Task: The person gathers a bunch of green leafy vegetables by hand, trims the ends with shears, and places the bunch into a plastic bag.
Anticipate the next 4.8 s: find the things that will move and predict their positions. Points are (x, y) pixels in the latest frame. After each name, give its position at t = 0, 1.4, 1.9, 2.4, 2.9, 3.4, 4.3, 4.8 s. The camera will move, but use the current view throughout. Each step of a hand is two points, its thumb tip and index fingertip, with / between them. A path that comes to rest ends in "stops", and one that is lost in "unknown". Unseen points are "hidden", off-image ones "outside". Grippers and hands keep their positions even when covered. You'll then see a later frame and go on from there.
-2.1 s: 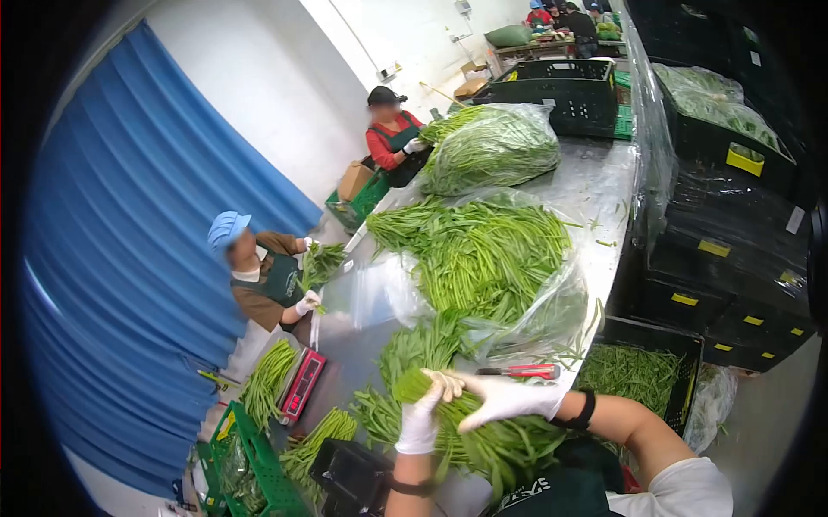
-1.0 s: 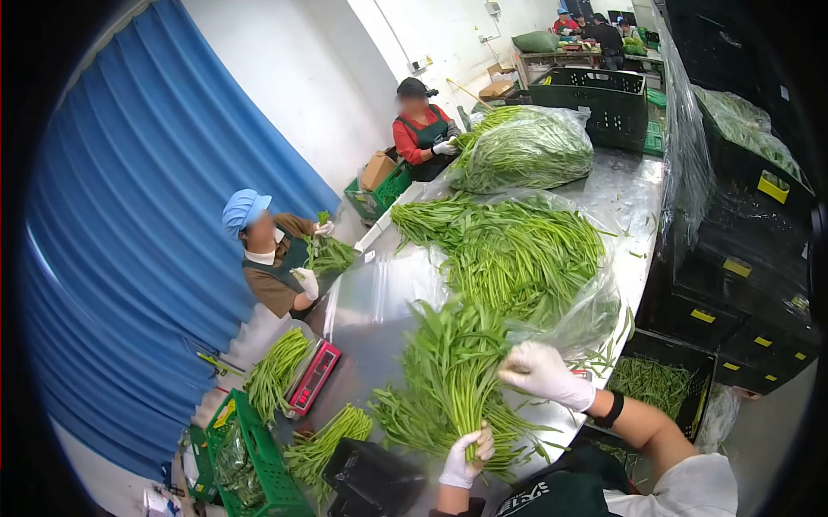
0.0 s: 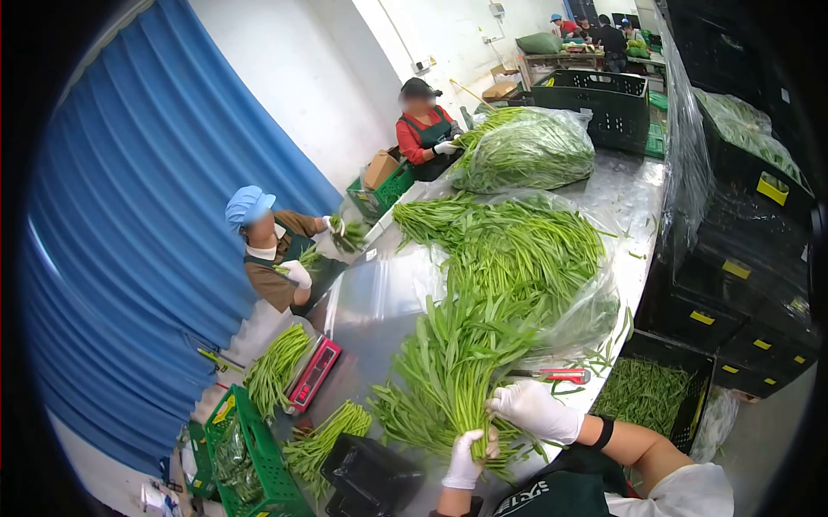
bunch of water spinach: (463, 372) (468, 373) (478, 366) (477, 358) (452, 376) (457, 374) (451, 375) (445, 378)
left hand: (478, 431)/(491, 424) (490, 425)/(495, 421) (504, 408)/(508, 404) (504, 410)/(511, 398) (487, 411)/(488, 405) (502, 421)/(499, 413) (502, 421)/(492, 417) (491, 416)/(485, 413)
right hand: (495, 414)/(504, 410) (503, 427)/(511, 426) (523, 433)/(530, 431) (547, 414)/(546, 389) (568, 443)/(555, 445) (488, 404)/(498, 405) (469, 393)/(478, 385) (543, 442)/(526, 445)

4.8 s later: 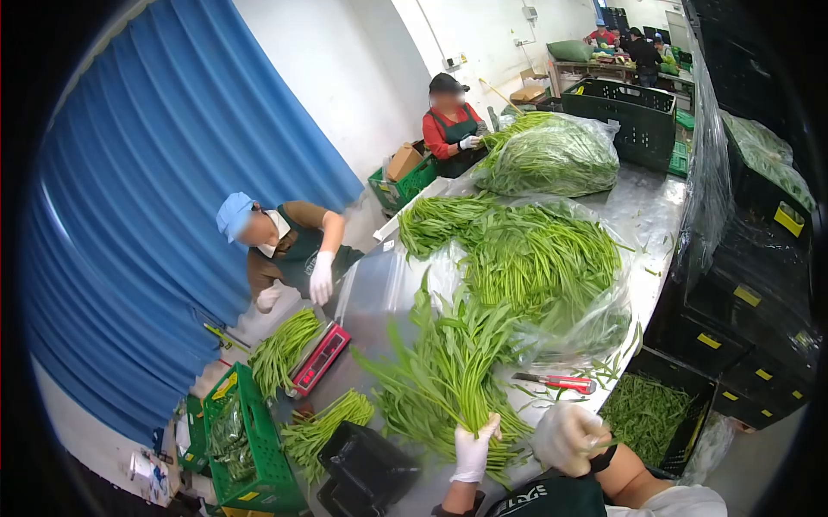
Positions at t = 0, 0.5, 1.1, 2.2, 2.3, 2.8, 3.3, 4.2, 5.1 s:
bunch of water spinach: (455, 375) (465, 371) (478, 362) (490, 356) (498, 351) (486, 362) (472, 376) (487, 364) (534, 364)
left hand: (497, 417)/(491, 414) (494, 425)/(490, 415) (505, 425)/(498, 419) (497, 428)/(492, 414) (498, 425)/(493, 416) (493, 429)/(490, 424) (499, 425)/(493, 428) (481, 416)/(467, 407) (526, 442)/(507, 418)
right hand: (548, 448)/(532, 449) (482, 434)/(483, 427) (484, 421)/(485, 414) (475, 427)/(480, 416) (476, 420)/(478, 409) (483, 431)/(484, 423) (521, 384)/(522, 378) (503, 396)/(512, 396) (520, 395)/(506, 391)

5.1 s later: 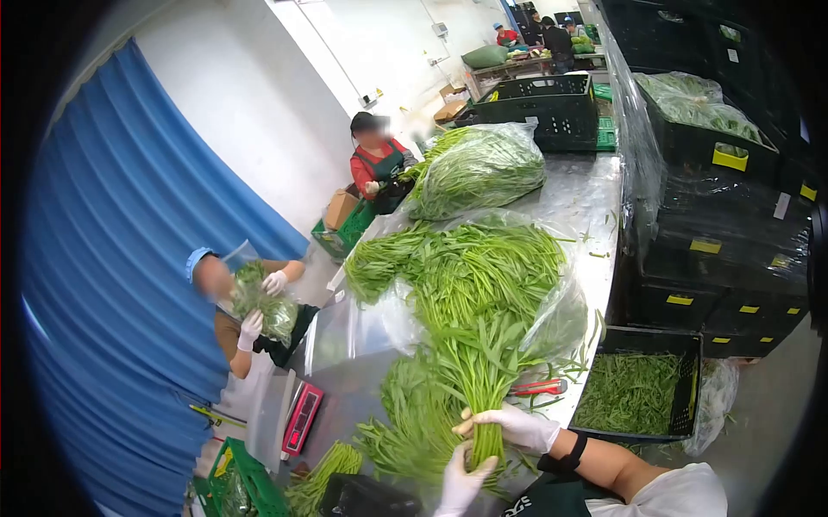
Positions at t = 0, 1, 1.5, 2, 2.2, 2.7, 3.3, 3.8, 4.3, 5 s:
bunch of water spinach: (484, 385) (454, 411) (442, 414) (460, 400) (528, 421) (518, 431) (512, 419) (501, 423) (494, 425) (484, 429)
left hand: (497, 458)/(474, 440) (495, 467)/(495, 460) (489, 460)/(485, 454) (507, 471)/(503, 457) (509, 505)/(512, 491) (491, 516)/(497, 504) outside/(497, 502) (483, 515)/(491, 495) (478, 516)/(486, 494) outside/(483, 495)
right hand: (475, 418)/(463, 417) (477, 410)/(475, 402) (476, 430)/(478, 426) (541, 363)/(524, 367) (556, 367)/(514, 365) (533, 361)/(495, 366) (529, 330)/(482, 351) (550, 319)/(500, 347) (550, 330)/(505, 348) (539, 365)/(519, 363)

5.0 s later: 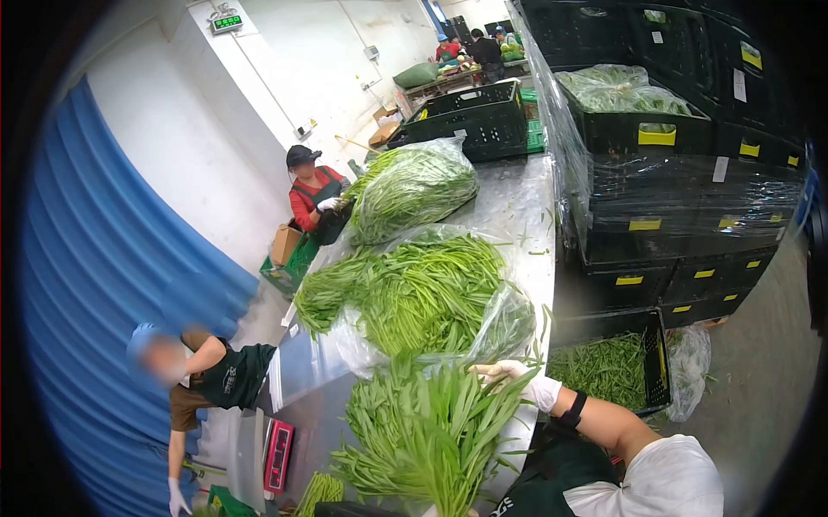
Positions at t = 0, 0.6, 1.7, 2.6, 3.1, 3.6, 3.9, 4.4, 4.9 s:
bunch of water spinach: (453, 437) (454, 437) (407, 432) (339, 491) (310, 512) stops
bunch of water spinach: hidden hidden (372, 488) (372, 488) (372, 488) (391, 475) (390, 468) (385, 460) (378, 458)
left hand: outside/(466, 500) outside/(472, 508) (453, 482)/(457, 482) unknown
right hand: (490, 366)/(471, 368) (490, 369)/(468, 341) (390, 472)/(385, 465) unknown

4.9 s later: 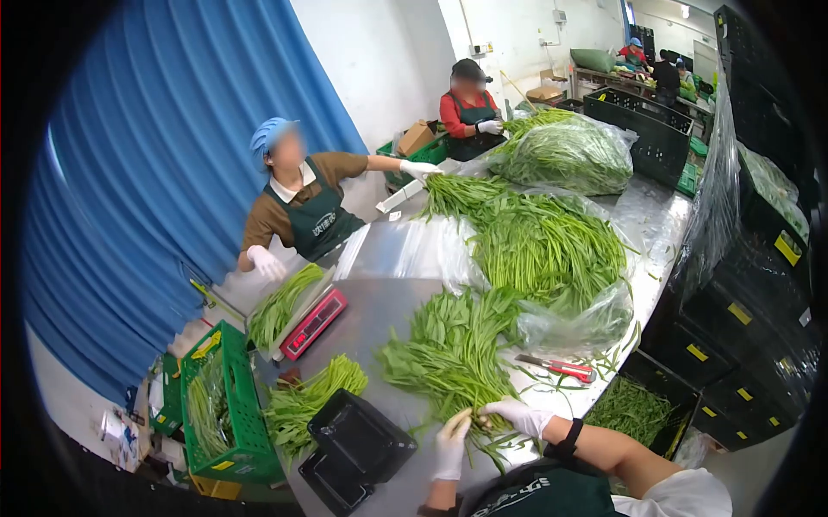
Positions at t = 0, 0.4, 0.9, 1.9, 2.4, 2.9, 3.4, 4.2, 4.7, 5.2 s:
bunch of water spinach: (442, 375) (453, 347) (474, 351) (480, 360) (480, 362) (483, 373) (489, 371) (490, 357) (481, 367) (475, 372)
left hand: (467, 421)/(466, 413) (484, 387)/(486, 378) (507, 393)/(506, 383) (513, 431)/(488, 403) (504, 435)/(487, 405) (514, 430)/(513, 422) (515, 422)/(520, 418) (522, 404)/(518, 393) (521, 422)/(507, 407) (504, 422)/(506, 419)
right hand: (479, 411)/(476, 411) (482, 410)/(488, 388) (513, 398)/(515, 376) (504, 407)/(515, 410) (505, 405)/(506, 412) (531, 406)/(528, 411) (535, 408)/(537, 412) (523, 404)/(530, 378) (509, 399)/(521, 390) (514, 410)/(512, 406)

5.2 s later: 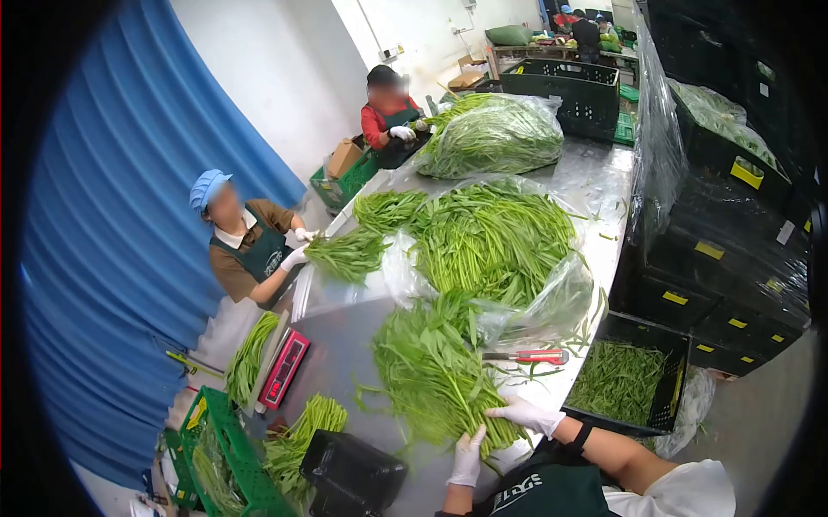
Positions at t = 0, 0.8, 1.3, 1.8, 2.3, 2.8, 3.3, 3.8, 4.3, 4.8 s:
bunch of water spinach: (437, 385) (407, 393) (433, 377) (454, 368) (463, 355) (436, 382) (455, 383) (463, 389) (448, 395) (437, 396)
handful of water spinach: (459, 375) (504, 241) (494, 329) stops
left hand: (481, 426)/(484, 422) (436, 437)/(440, 433) (476, 430)/(473, 428) (489, 420)/(484, 419) (514, 412)/(508, 405) (433, 371)/(440, 362) (419, 380)/(435, 375) (437, 382)/(452, 390) (404, 379)/(416, 383) (398, 385)/(414, 379)
right hand: (487, 414)/(486, 408) (517, 329)/(520, 311) (470, 418)/(457, 403) (494, 407)/(489, 399) (516, 399)/(500, 380) (491, 412)/(489, 379) (523, 378)/(519, 382) (513, 393)/(502, 375) (588, 339)/(589, 324) (601, 303)/(596, 301)

